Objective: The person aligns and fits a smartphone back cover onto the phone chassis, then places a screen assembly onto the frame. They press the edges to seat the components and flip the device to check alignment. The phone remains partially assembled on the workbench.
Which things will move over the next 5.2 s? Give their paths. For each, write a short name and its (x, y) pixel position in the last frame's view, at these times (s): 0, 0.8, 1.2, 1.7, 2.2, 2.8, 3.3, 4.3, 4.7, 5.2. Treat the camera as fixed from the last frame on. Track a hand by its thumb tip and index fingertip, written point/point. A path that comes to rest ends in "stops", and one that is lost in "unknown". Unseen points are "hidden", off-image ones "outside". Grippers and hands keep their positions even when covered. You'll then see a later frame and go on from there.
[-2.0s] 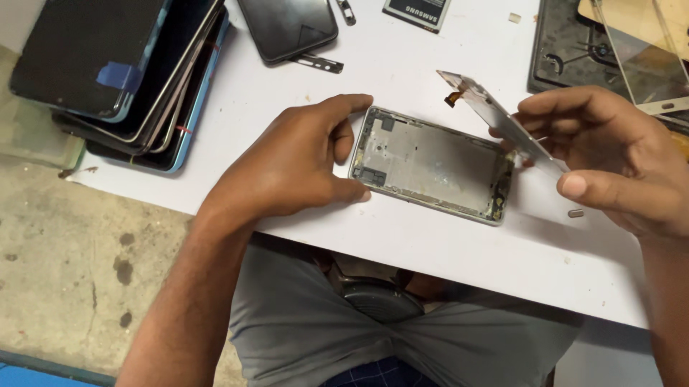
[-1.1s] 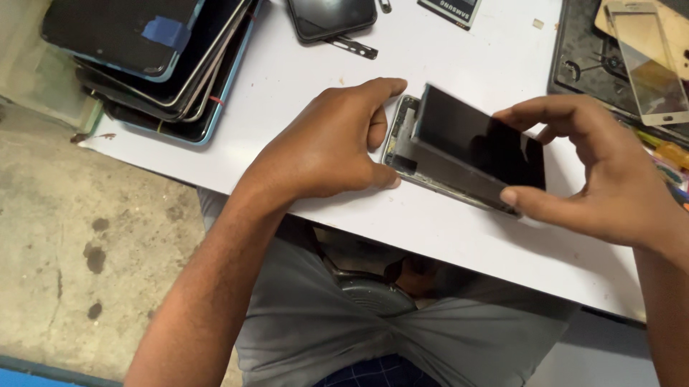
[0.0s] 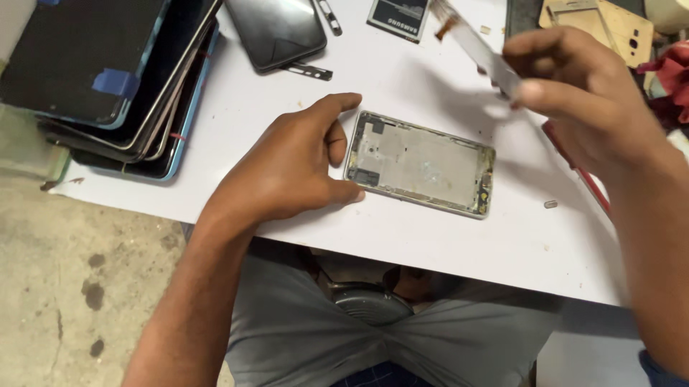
white smartphone chassis: (420, 164) (437, 173) (439, 173) (444, 174) (442, 174) (432, 161) (429, 159) (430, 145) (425, 144) (416, 149)
black LCD panel: (480, 52) (433, 140) (432, 147) (435, 151) (434, 153) (433, 161) (426, 162) (436, 143) (432, 142) (424, 148)
left hand: (355, 201)/(354, 102) (362, 206)/(348, 124) (365, 204)/(346, 126) (368, 203)/(347, 128) (370, 203)/(347, 128) (362, 204)/(351, 126) (361, 203)/(357, 118) (379, 120)/(376, 137) (374, 118)/(371, 135) (373, 133)/(373, 128)
right hand: (517, 96)/(510, 52) (488, 179)/(468, 119) (486, 182)/(469, 124) (489, 185)/(470, 124) (488, 184)/(468, 126) (472, 207)/(460, 132) (465, 211)/(457, 136) (452, 193)/(465, 113) (462, 198)/(473, 105) (481, 156)/(488, 112)

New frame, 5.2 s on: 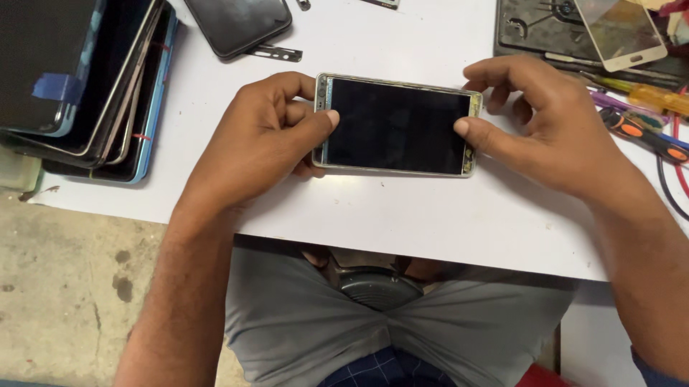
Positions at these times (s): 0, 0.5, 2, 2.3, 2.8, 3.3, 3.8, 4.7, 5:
white smartphone chassis: (396, 126) (399, 120) (402, 121) (404, 124) (407, 125) (443, 81) (416, 110) (358, 178) (362, 171)
black LCD panel: (396, 126) (399, 120) (402, 121) (404, 124) (407, 125) (442, 81) hidden hidden hidden
left hand: (333, 114)/(335, 108) (327, 109)/(330, 100) (343, 136)/(332, 89) (344, 138)/(335, 94) (347, 139)/(335, 92) (347, 90)/(317, 67) (401, 88)/(413, 85) (315, 182)/(365, 98) (327, 172)/(371, 98)
right hand: (463, 129)/(469, 78) (467, 130)/(459, 79) (470, 114)/(464, 91) (473, 117)/(464, 95) (464, 129)/(467, 97) (496, 112)/(525, 73) (472, 154)/(495, 147) (478, 128)/(500, 97) (479, 124)/(493, 103)

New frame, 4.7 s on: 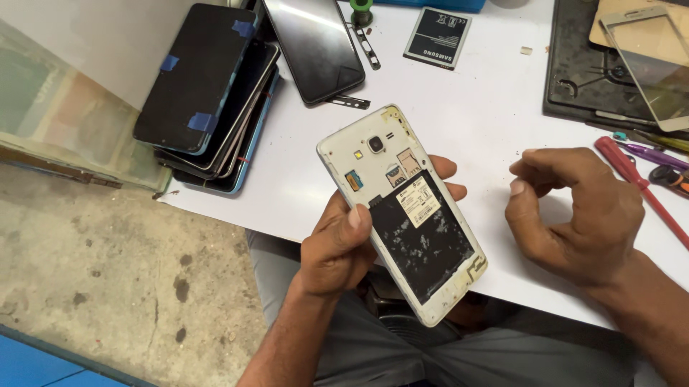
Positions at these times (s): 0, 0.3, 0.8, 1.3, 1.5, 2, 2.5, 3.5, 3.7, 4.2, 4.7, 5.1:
white smartphone chassis: (402, 213) (408, 207) (431, 216) (464, 142) (473, 140) (468, 138) (451, 172) (441, 199) stops
black LCD panel: hidden hidden hidden hidden (469, 145) (467, 137) (449, 171) (440, 198) stops
gold-framed front glass: (652, 67) (652, 67) (652, 67) (652, 67) (652, 67) (652, 67) (652, 67) (650, 54) (649, 53) (667, 28) (570, 148) (481, 172)
left hand: (365, 211)/(413, 146) (376, 204)/(418, 146) (397, 186)/(447, 152) (450, 99)/(460, 128) (462, 105)/(468, 132) (412, 172)/(372, 109) (382, 206)/(391, 107) (379, 232)/(394, 122) (372, 230)/(376, 107) (364, 223)/(363, 106) (368, 198)/(363, 113) (365, 175)/(364, 120)
right hand: (518, 178)/(538, 153) (519, 175)/(532, 157) (529, 163)/(537, 152) (490, 207)/(524, 177) (511, 193)/(533, 175) (536, 159)/(531, 148) (520, 173)/(514, 169) (620, 98)/(670, 67) (636, 102)/outside (649, 76)/outside (679, 185)/(558, 156) (550, 239)/(564, 148)

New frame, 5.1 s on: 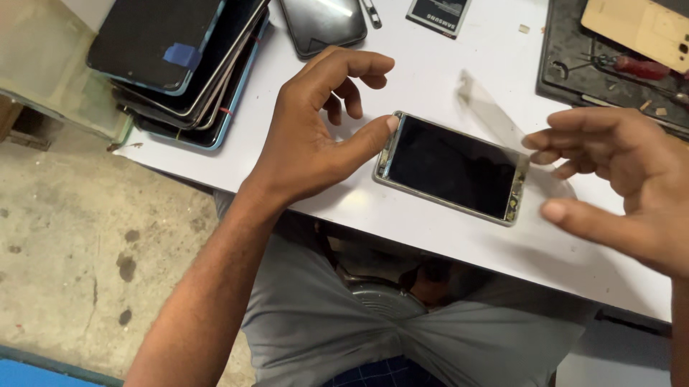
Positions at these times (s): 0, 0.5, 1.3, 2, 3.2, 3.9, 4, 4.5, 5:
white smartphone chassis: (451, 169) (451, 169) (430, 149) (414, 132) (422, 136) (435, 155) (431, 153) stops
black LCD panel: (451, 168) (451, 168) (429, 148) hidden (423, 134) (436, 152) (432, 149) stops
gold-framed front glass: (504, 131) (460, 147) (612, 111) (617, 100) (526, 114) (454, 151) (447, 151) (444, 150) (441, 149)
left hand: (383, 131)/(389, 72) (338, 173)/(345, 85) (365, 169)/(383, 55) (373, 163)/(332, 16) (359, 162)/(362, 51) (363, 172)/(374, 70) stops
right hand: (545, 202)/(563, 121) (479, 201)/(495, 111) (592, 130)/(589, 128) (625, 126)/(575, 105) (515, 173)/(543, 94) (463, 208)/(485, 116) (457, 209)/(479, 120) (454, 206)/(478, 121) (447, 207)/(473, 121)

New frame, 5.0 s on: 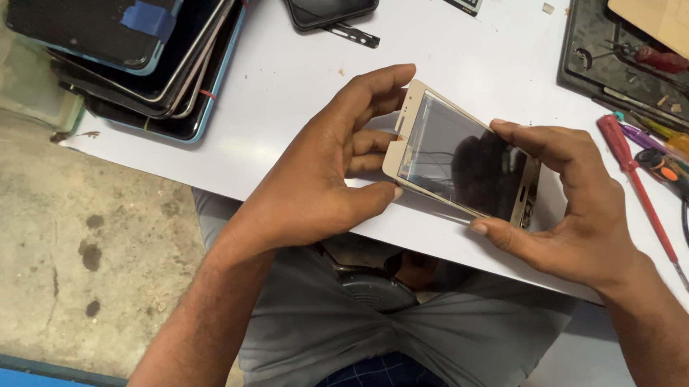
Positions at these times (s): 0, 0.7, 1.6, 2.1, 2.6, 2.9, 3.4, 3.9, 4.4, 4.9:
white smartphone chassis: (465, 163) (468, 161) (469, 164) (467, 165) (467, 161) (466, 160) (471, 170) (477, 182) (482, 193) (482, 189)
black LCD panel: (466, 161) (470, 160) (469, 164) (469, 165) (469, 160) (468, 161) (473, 170) (479, 183) (482, 193) (482, 189)
gold-framed front glass: (463, 156) (474, 154) (470, 166) (473, 162) (469, 159) (468, 158) (473, 169) (478, 182) (482, 193) (482, 189)
left hand: (390, 194)/(405, 68) (389, 191)/(406, 68) (388, 193)/(408, 67) (389, 194)/(406, 69) (404, 184)/(406, 75) (401, 180)/(405, 77) (417, 184)/(415, 87) (421, 190)/(418, 95) (423, 175)/(422, 141) (428, 168)/(424, 138)
right hand: (477, 227)/(517, 135) (492, 226)/(534, 133) (498, 232)/(519, 141) (497, 229)/(522, 140) (490, 231)/(502, 145) (486, 236)/(495, 149) (486, 235)/(502, 154) (537, 191)/(538, 163) (562, 194)/(548, 178) (548, 222)/(533, 215)

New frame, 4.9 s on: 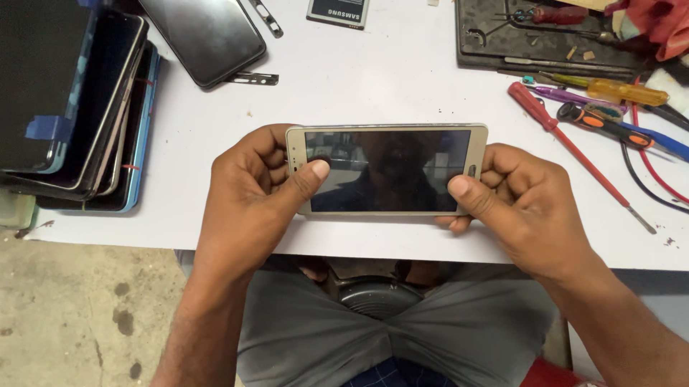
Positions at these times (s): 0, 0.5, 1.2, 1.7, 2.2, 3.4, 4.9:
white smartphone chassis: (385, 171) (396, 171) (440, 174) (447, 139) (414, 161) (410, 169) (405, 155)
black LCD panel: (385, 171) (395, 171) (434, 173) (446, 147) hidden hidden hidden
gold-framed front glass: (385, 171) (395, 171) (434, 173) (446, 147) hidden hidden hidden
left hand: (322, 166)/(318, 141) (330, 161)/(326, 146) (378, 160)/(363, 148) (370, 150)/(363, 147) (339, 176)/(349, 155) (345, 221)/(341, 170) (325, 194)/(314, 96)
right hand: (458, 185)/(451, 182) (466, 182)/(460, 182) (518, 141)/(485, 157) (522, 144)/(510, 142) (492, 185)/(491, 157) (483, 221)/(472, 178) (380, 225)/(361, 192)

